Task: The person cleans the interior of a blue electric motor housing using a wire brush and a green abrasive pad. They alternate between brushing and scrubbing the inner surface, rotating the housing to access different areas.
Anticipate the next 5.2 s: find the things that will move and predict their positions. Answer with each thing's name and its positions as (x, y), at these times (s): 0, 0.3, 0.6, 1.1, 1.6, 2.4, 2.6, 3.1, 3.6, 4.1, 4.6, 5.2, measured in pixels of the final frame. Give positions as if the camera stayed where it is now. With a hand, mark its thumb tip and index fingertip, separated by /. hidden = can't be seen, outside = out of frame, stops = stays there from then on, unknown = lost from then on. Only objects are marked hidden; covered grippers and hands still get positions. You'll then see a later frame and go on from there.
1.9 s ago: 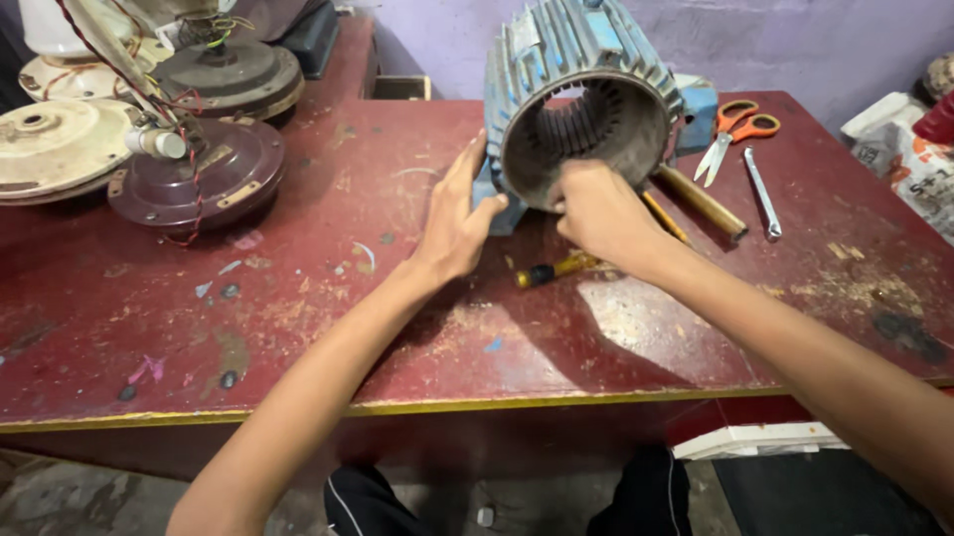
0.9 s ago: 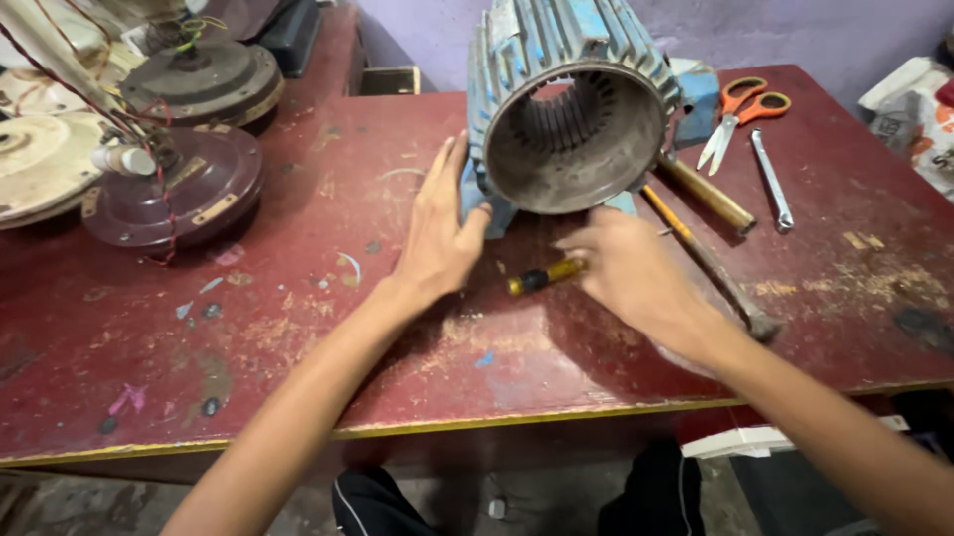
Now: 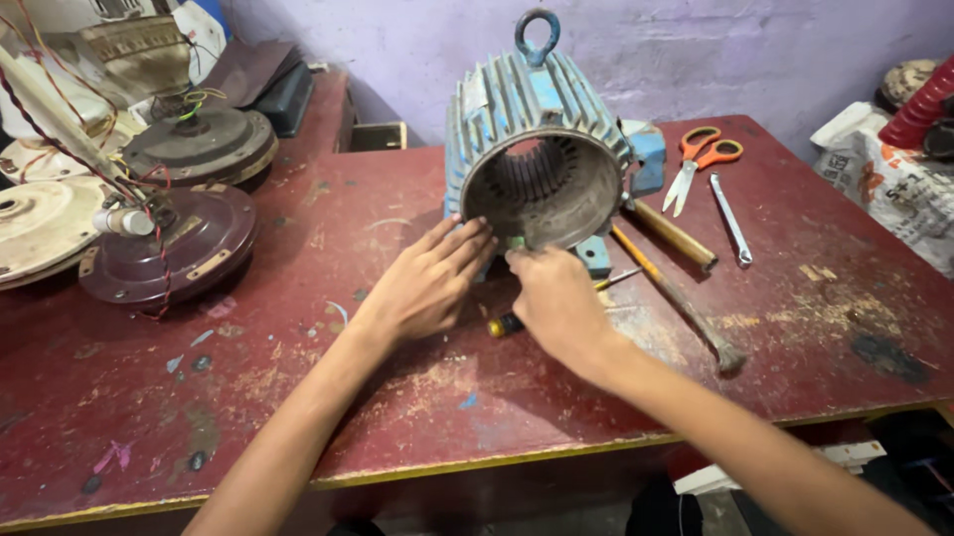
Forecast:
long yellow-handled brush: (674, 295) (674, 295) (674, 295) (674, 295) (674, 295) (674, 295) (674, 295) (674, 295) (674, 295) (674, 295) (666, 285) (507, 363)
small green abrasive pad: (516, 246) (500, 245) (522, 235) hidden hidden hidden hidden hidden (552, 296) (582, 286) stops
yellow and black screwdriver: (555, 304) (555, 304) (555, 304) (555, 304) (555, 304) (555, 304) (555, 304) (555, 304) (555, 304) (555, 304) (555, 304) (524, 287)
left hand: (465, 292)/(490, 234) (453, 299)/(500, 224) (453, 296)/(502, 222) (452, 295)/(497, 219) (455, 298)/(493, 220) (454, 291)/(494, 220) (455, 294)/(495, 220) (451, 296)/(489, 217) (451, 295)/(491, 225) (456, 287)/(492, 228) (454, 274)/(493, 211) (458, 272)/(481, 211)
right hand: (540, 288)/(521, 257) (535, 280)/(523, 255) (571, 274)/(552, 244) (575, 252)/(578, 255) (594, 227)/(601, 225) (579, 237)/(584, 236) (600, 229)/(611, 231) (577, 268)/(574, 267) (632, 299)/(603, 271) (661, 251)/(641, 227) (659, 239)/(678, 233) (545, 343)/(546, 314)

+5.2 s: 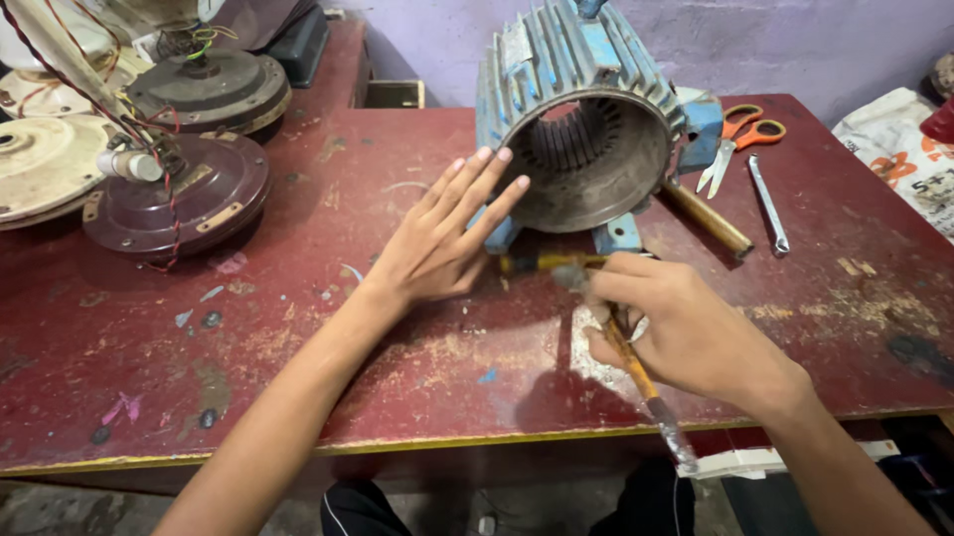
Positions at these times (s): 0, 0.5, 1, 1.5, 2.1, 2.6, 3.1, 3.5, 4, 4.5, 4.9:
long yellow-handled brush: (626, 354) (653, 266) (566, 278) (642, 236) (729, 256) (741, 257) (687, 245) (732, 216) (692, 252) (741, 243) (738, 179)
left hand: (486, 239)/(522, 173) (476, 234)/(515, 159) (473, 231)/(502, 151) (466, 231)/(494, 148) (464, 230)/(489, 145) (463, 232)/(489, 147) (465, 229)/(491, 142) (466, 226)/(484, 140) (453, 215)/(458, 132) (452, 218)/(468, 136) (461, 223)/(478, 142)
right hand: (584, 324)/(589, 293) (610, 239)/(618, 215) (565, 263)/(577, 263) (595, 220)/(601, 213) (653, 216)/(645, 222) (675, 217)/(672, 224) (602, 196)/(597, 202) (628, 200)/(625, 202) (623, 188)/(637, 202) (613, 195)/(624, 202) (622, 134)/(628, 145)

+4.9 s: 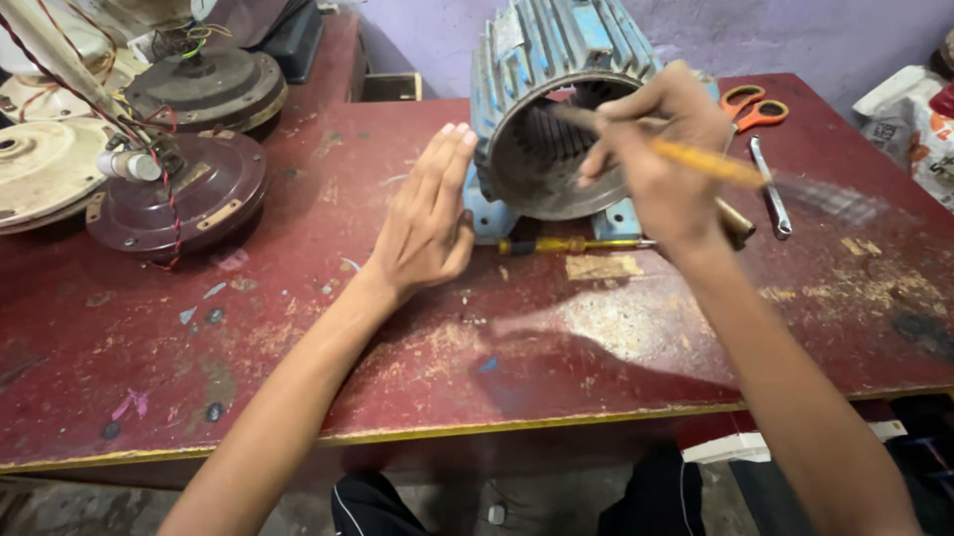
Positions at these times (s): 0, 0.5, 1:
long yellow-handled brush: (693, 156) (721, 173) (706, 206)
right hand: (608, 122)/(614, 133) (667, 173)/(661, 176) (654, 208)/(657, 225)

